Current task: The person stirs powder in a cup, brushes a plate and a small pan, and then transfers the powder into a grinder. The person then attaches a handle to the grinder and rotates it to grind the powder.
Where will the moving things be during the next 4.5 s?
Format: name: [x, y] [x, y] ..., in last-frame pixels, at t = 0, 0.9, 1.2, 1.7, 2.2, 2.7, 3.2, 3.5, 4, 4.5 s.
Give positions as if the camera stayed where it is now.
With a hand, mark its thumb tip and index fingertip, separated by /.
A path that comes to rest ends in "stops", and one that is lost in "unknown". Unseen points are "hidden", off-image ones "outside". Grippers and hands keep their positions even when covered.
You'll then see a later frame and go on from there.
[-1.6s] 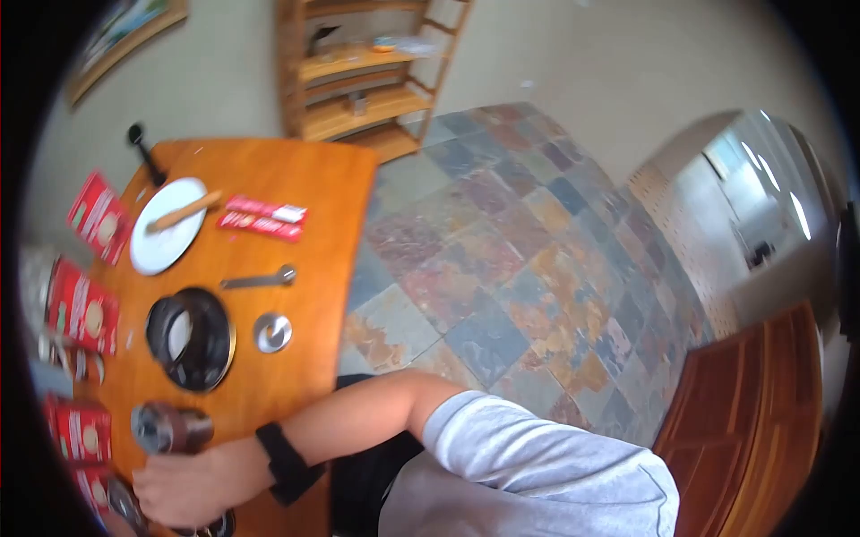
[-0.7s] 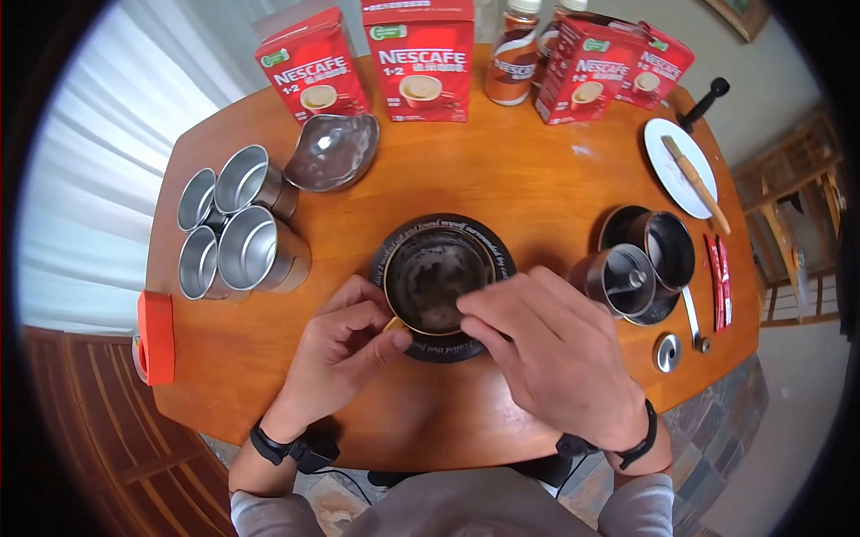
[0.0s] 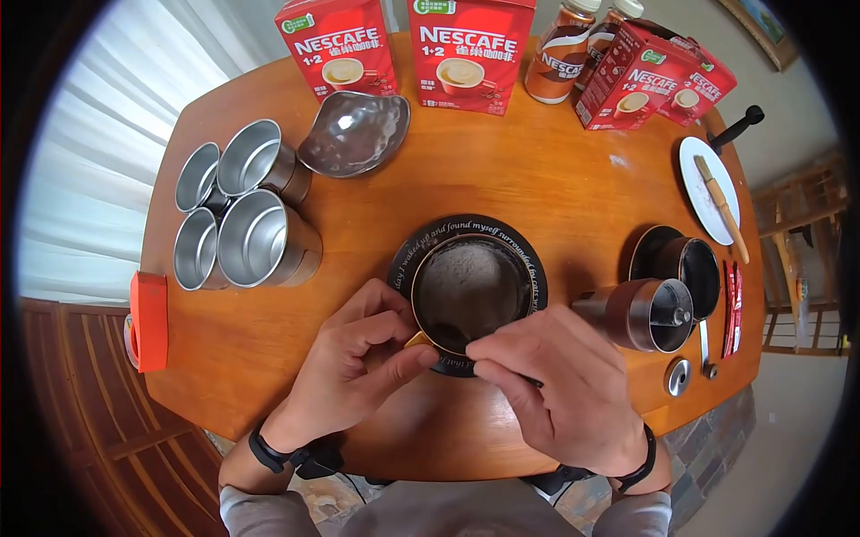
steel hand grinder body: [642, 315] [642, 315] [642, 315] [642, 315] [642, 315] [642, 315] [642, 315] [647, 316] [615, 374] [593, 377]
black-handled gold spoon: [517, 372] [536, 312] [503, 321] hidden hidden hidden [508, 338] stops
left hand: [435, 358]/[409, 358] [435, 353]/[410, 352] [432, 354]/[407, 356] [417, 336]/[406, 353] [422, 337]/[406, 356] [427, 357]/[427, 350] [421, 361]/[409, 354] [420, 333]/[396, 319] [432, 360]/[404, 324] [422, 327]/[395, 295]
right hand: [483, 366]/[482, 354] [514, 315]/[521, 298] [500, 330]/[498, 315] [492, 360]/[499, 350] [492, 363]/[506, 354] [491, 392]/[543, 373] [711, 327]/[748, 271] [616, 370]/[688, 272] [584, 414]/[670, 344] [559, 426]/[640, 353]

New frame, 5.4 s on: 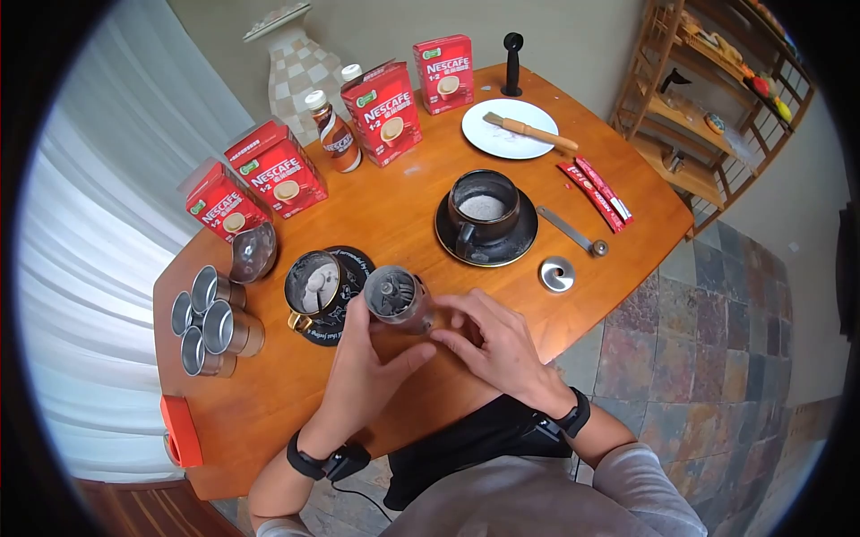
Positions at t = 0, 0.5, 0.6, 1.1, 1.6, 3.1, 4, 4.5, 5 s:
steel hand grinder body: [399, 301] [423, 336] [424, 338] [435, 346] [442, 344] [420, 306] [413, 305] [410, 309] [405, 314]
left hand: [428, 351]/[393, 285] [439, 351]/[417, 292] [437, 347]/[420, 295] [440, 351]/[422, 295] [440, 351]/[423, 297] [438, 337]/[410, 288] stops
right hand: [437, 338]/[439, 297] [438, 341]/[436, 301] [439, 343]/[434, 300] [446, 347]/[438, 302] [448, 346]/[436, 300] [442, 329]/[442, 305] [457, 237]/[493, 251] [478, 205]/[502, 225] [505, 176]/[520, 181]

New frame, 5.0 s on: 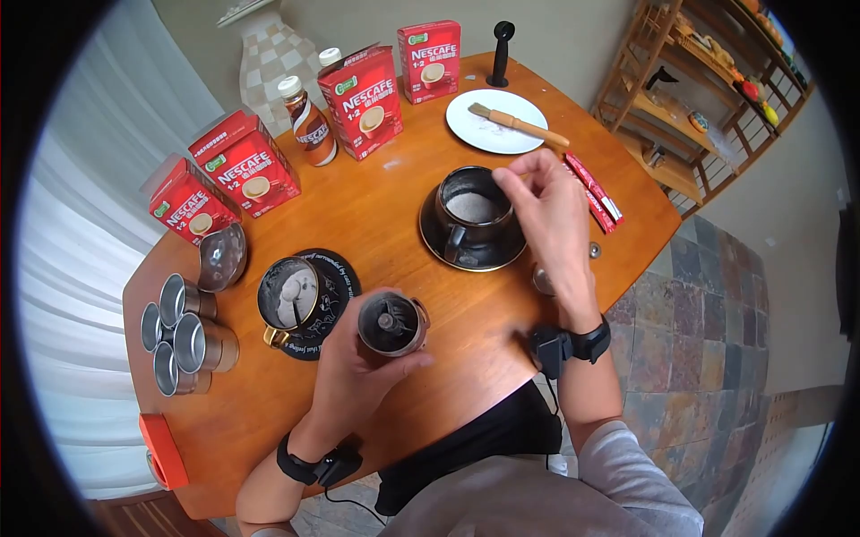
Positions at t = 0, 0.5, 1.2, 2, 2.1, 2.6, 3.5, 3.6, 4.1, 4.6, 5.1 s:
steel hand grinder body: [391, 325] [385, 331] [391, 328] [394, 327] [394, 326] [398, 319] [404, 315] [404, 314] [414, 318] [408, 321] [374, 336]
left hand: [431, 358]/[403, 302] [429, 366]/[396, 300] [433, 362]/[401, 300] [428, 360]/[397, 302] [429, 361]/[397, 301] [424, 355]/[393, 304] [431, 365]/[388, 301] [429, 363]/[390, 302] [420, 360]/[388, 302] [423, 365]/[387, 303] [394, 374]/[364, 325]
right hand: [500, 175]/[515, 180] [497, 177]/[502, 177] [451, 244]/[488, 262] [445, 246]/[472, 262] [449, 246]/[474, 263] [470, 230]/[495, 241] [356, 215]/[359, 251] [360, 211]/[360, 253] [371, 208]/[372, 253] [363, 213]/[365, 258] [341, 262]/[345, 255]

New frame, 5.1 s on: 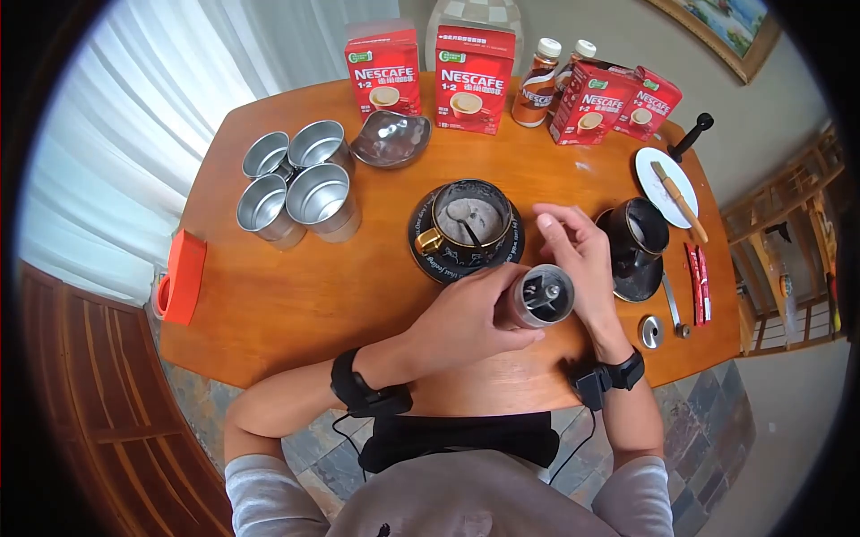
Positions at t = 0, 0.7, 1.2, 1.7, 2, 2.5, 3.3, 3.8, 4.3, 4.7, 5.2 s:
steel hand grinder body: [537, 298] [504, 289] [503, 289] [502, 288] [508, 288] [508, 290] [520, 316] [513, 309] stops
black-handled gold spoon: [470, 231] [470, 231] [470, 231] [470, 231] [470, 231] [470, 231] [470, 231] [455, 192] [437, 211] [464, 200] [459, 192]
gold-handled black cup with lettered saucer: [469, 226] [469, 226] [456, 223] [433, 227] stops
plain black cup with saucer: [634, 243] [634, 243] [634, 243] [634, 243] [635, 244] [613, 231] [612, 211] stops
left hand: [536, 339]/[532, 283] [516, 328]/[509, 282] [515, 328]/[508, 278] [513, 327]/[505, 276] [511, 330]/[503, 272] [508, 329]/[501, 274] [515, 359]/[517, 291] [513, 344]/[514, 278] [506, 349]/[517, 283] stops
right hand: [541, 220]/[535, 216] [520, 237]/[520, 223] [514, 239]/[518, 242] [662, 197]/[656, 196] [669, 240]/[668, 247] [643, 236]/[643, 243] [462, 269]/[436, 242] [461, 175]/[463, 169] [448, 202]/[444, 203] [470, 188]/[467, 191] [472, 165]/[458, 179]

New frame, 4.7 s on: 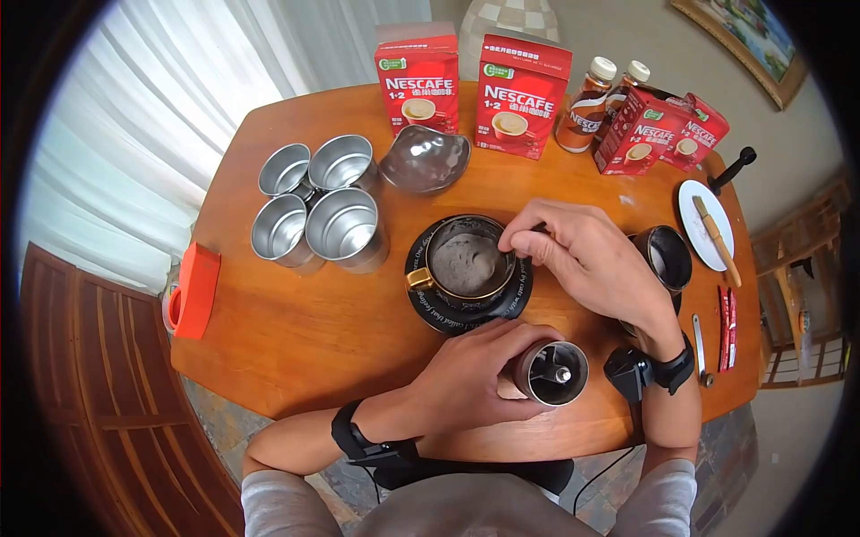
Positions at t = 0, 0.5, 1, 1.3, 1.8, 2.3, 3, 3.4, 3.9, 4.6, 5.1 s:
steel hand grinder body: [548, 372] [549, 372] [547, 366] [547, 366] [546, 362] [540, 357] [537, 349] [537, 348] [538, 348] [531, 348] [527, 349]
black-handled gold spoon: [507, 243] [502, 234] [512, 235] [513, 235] [516, 233] [513, 235] [516, 236] [512, 237] [520, 233] [588, 245] [613, 289]
left hand: [542, 405]/[557, 338] [538, 406]/[555, 341] [540, 401]/[553, 335] [541, 401]/[551, 333] [543, 398]/[548, 331] [539, 394]/[544, 327] [542, 385]/[538, 318] [539, 385]/[540, 314] [538, 387]/[538, 312] [531, 380]/[533, 315] [531, 379]/[529, 322]
right hand: [519, 238]/[512, 237] [522, 212]/[503, 224] [519, 228]/[512, 234] [521, 224]/[512, 231] [524, 223]/[514, 231] [523, 232]/[514, 234] [525, 230]/[516, 234] [523, 231]/[517, 233] [525, 228]/[515, 230] [642, 199]/[612, 210] [661, 270]/[644, 281]

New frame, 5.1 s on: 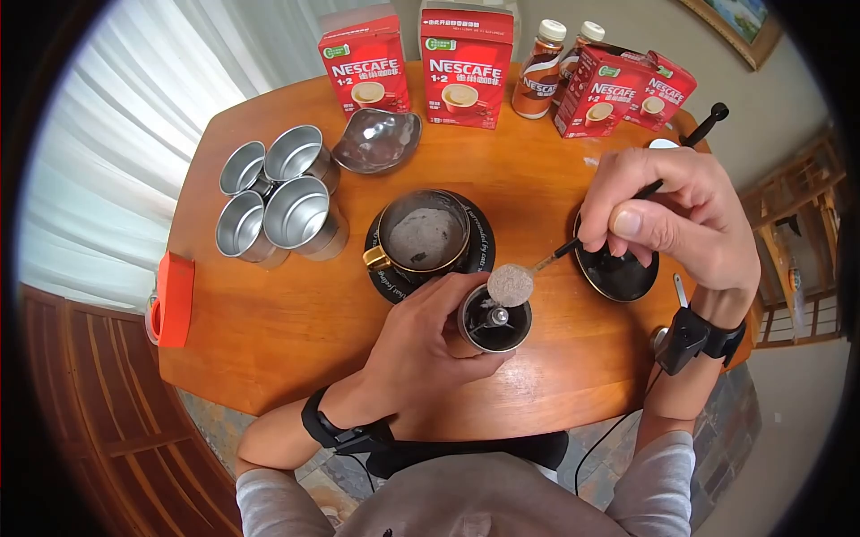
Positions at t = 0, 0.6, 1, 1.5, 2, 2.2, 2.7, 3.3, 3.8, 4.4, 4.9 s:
steel hand grinder body: [492, 320] [493, 317] [494, 317] [476, 313] [518, 325] [549, 319] [568, 326] [568, 336] [567, 330] [556, 328] hidden
black-handled gold spoon: [568, 247] [541, 318] [505, 208] [439, 247] stops
round steel grinder lid: [658, 338] [658, 338] [658, 338] [658, 338] [658, 338] [658, 338] [657, 332] [659, 342] [589, 333] [584, 324] [557, 312]
left hand: [500, 352]/[491, 292] [503, 350]/[498, 281] [498, 353]/[490, 280] [499, 348]/[491, 288] [532, 365]/[540, 303] [557, 360]/[569, 303] [564, 359]/[586, 302] [566, 362]/[584, 301] [582, 368]/[577, 300] [573, 361]/[570, 299] [566, 350]/[568, 297]
right hand: [611, 216]/[598, 233] [596, 386]/[568, 343] [544, 205]/[527, 207] [576, 180]/[569, 179] [688, 329]/[702, 312] [676, 354]/[696, 325] [652, 351]/[670, 323] [648, 381]/[679, 316] [597, 374]/[603, 311] [575, 366]/[593, 316] [535, 313]/[599, 311]

